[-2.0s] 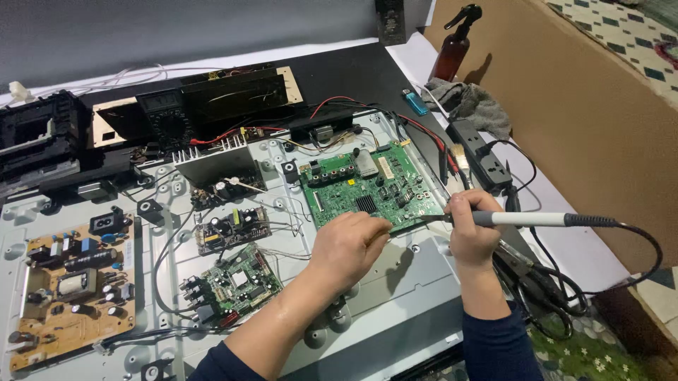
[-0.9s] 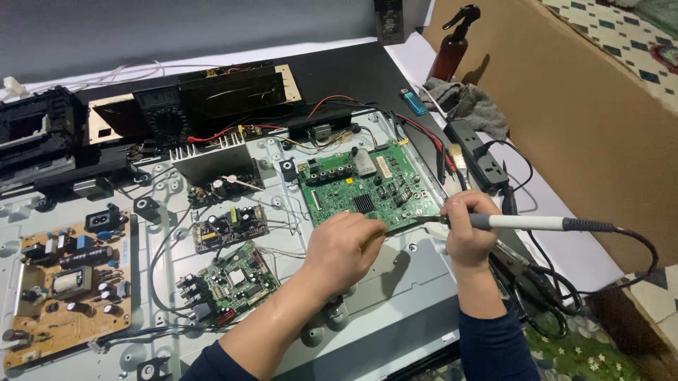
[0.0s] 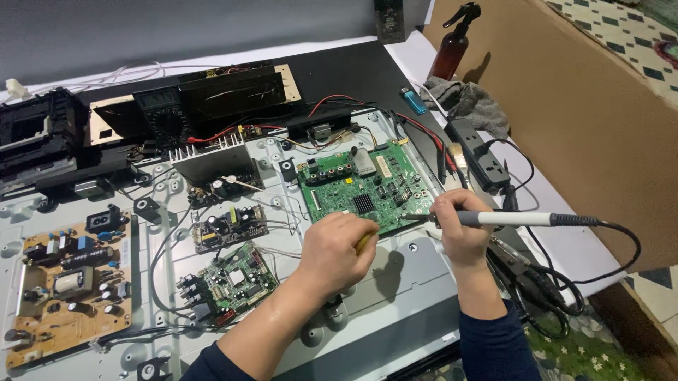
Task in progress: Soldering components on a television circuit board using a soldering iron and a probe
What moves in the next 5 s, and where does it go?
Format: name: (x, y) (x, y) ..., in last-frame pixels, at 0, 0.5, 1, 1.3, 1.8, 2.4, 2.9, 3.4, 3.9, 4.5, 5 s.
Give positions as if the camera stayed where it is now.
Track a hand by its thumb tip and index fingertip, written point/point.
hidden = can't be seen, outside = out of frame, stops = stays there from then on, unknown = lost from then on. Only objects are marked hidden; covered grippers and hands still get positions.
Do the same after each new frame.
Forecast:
yellow-handled probe: (366, 240) (364, 238) (362, 238) (360, 239) (361, 238) (360, 240) (357, 241) (357, 242) (355, 242) (354, 242) (346, 237)
left hand: (375, 235)/(377, 231) (375, 235)/(377, 228) (371, 234)/(375, 229) (368, 235)/(372, 233) (371, 235)/(372, 232) (371, 236)/(372, 235) (366, 237)/(367, 236) (363, 238)/(368, 236) (362, 239)/(366, 237) (359, 240)/(364, 238) (352, 235)/(357, 233)
right hand: (439, 195)/(439, 211) (441, 194)/(441, 209) (443, 194)/(444, 211) (438, 195)/(440, 211) (436, 195)/(438, 212) (434, 197)/(438, 213) (432, 199)/(437, 215) (427, 202)/(431, 218) (424, 205)/(430, 217) stops

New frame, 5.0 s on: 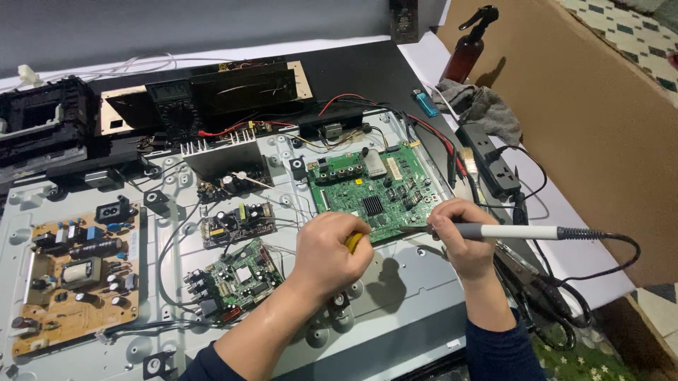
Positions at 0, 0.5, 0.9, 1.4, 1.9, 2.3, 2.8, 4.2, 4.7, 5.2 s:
white and gray soldering iron: (504, 231) (500, 232) (498, 231) (509, 230) (502, 229) (501, 229) (499, 228) (481, 179) (487, 194) (490, 194)
yellow-handled probe: (356, 239) (356, 240) (356, 240) (362, 240) (360, 239) (357, 237) (359, 236) (347, 227) stops
left hand: (362, 238)/(368, 236) (363, 238)/(369, 236) (363, 239)/(367, 238) (373, 238)/(374, 236) (365, 237)/(369, 235) (365, 235)/(372, 235) (366, 234)/(369, 235) (351, 227)/(356, 225) (359, 224)/(361, 220) (359, 223)/(363, 217)
right hand: (432, 213)/(437, 226) (426, 214)/(432, 225) (425, 216)/(431, 226) (442, 205)/(445, 220) (438, 211)/(437, 222) (436, 215)/(434, 221) (436, 210)/(436, 217) (421, 178)/(420, 195) (419, 190)/(423, 199) (420, 185)/(427, 200)

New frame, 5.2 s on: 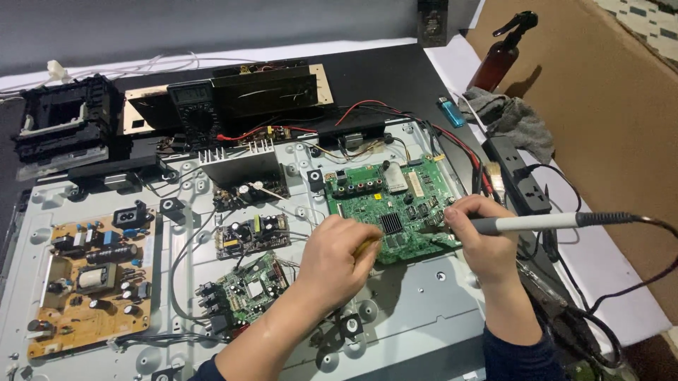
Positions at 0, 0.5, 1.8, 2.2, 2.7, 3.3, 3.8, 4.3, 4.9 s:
white and gray soldering iron: (520, 223) (516, 222) (516, 224) (502, 193) (506, 173) (488, 178) (487, 183) (483, 183) (479, 191)
yellow-handled probe: (367, 246) (366, 251) (366, 244) (348, 227) (358, 234) (361, 234) (357, 224) (367, 225) (370, 225)
left hand: (376, 245)/(381, 238) (377, 247)/(380, 244) (377, 244)/(382, 238) (359, 226)/(362, 216) (367, 233)/(370, 225) (372, 235)/(375, 227) (366, 222)/(370, 215) (371, 224)/(375, 216) (375, 225)/(378, 218)
right hand: (443, 207)/(449, 223) (438, 208)/(447, 226) (439, 205)/(447, 221) (414, 190)/(423, 175) (443, 170)/(441, 181) (427, 179)/(433, 187) (425, 174)/(430, 178) (421, 177)/(427, 181) (428, 177)/(430, 186)

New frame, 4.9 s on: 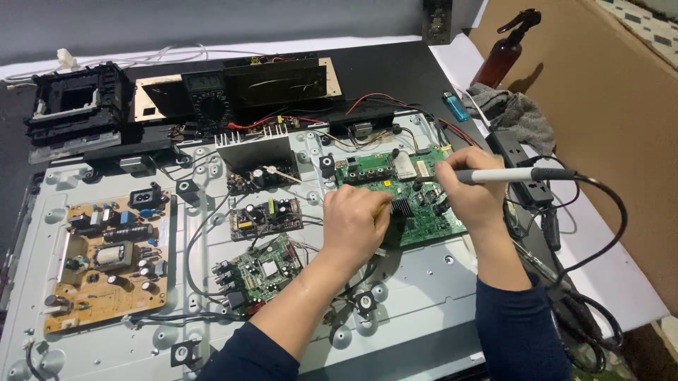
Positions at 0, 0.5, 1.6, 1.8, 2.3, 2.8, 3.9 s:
white and gray soldering iron: (487, 176) (483, 176) (469, 182) (464, 182) (462, 184) (462, 182) (472, 187)
left hand: (386, 209)/(389, 202) (387, 209)/(391, 199) (375, 201)/(379, 192) (374, 200)/(380, 194) (376, 200)/(382, 196) (376, 198)/(383, 193) (375, 203)/(378, 197)
right hand: (438, 162)/(440, 171) (435, 163)/(439, 173) (414, 169)/(422, 167) (411, 172)/(418, 169) (410, 170)/(415, 169) (410, 169)/(416, 167) (417, 169)/(422, 177)

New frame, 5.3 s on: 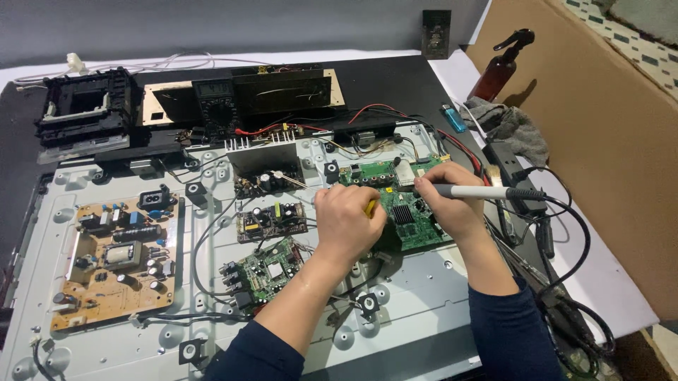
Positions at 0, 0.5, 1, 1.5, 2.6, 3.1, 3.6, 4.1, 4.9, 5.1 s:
yellow-handled probe: (372, 205) (365, 203) (363, 201) (364, 201) (355, 197) (355, 197) (360, 199) (362, 201) (354, 198) (355, 198)
left hand: (378, 205)/(378, 199) (370, 204)/(373, 198) (367, 202)/(371, 197) (368, 202)/(371, 197) (360, 201)/(363, 194) (360, 202)/(363, 196) (365, 202)/(368, 197) (366, 203)/(371, 198) (359, 202)/(361, 196) (359, 203)/(361, 196)
right hand: (415, 177)/(419, 184) (410, 181)/(414, 185) (408, 182)/(414, 184) (407, 182)/(412, 184) (403, 183)/(409, 183) (401, 183)/(406, 183) (406, 180)/(411, 182) (406, 181)/(410, 183) (400, 186)/(406, 184) (400, 186)/(407, 183)

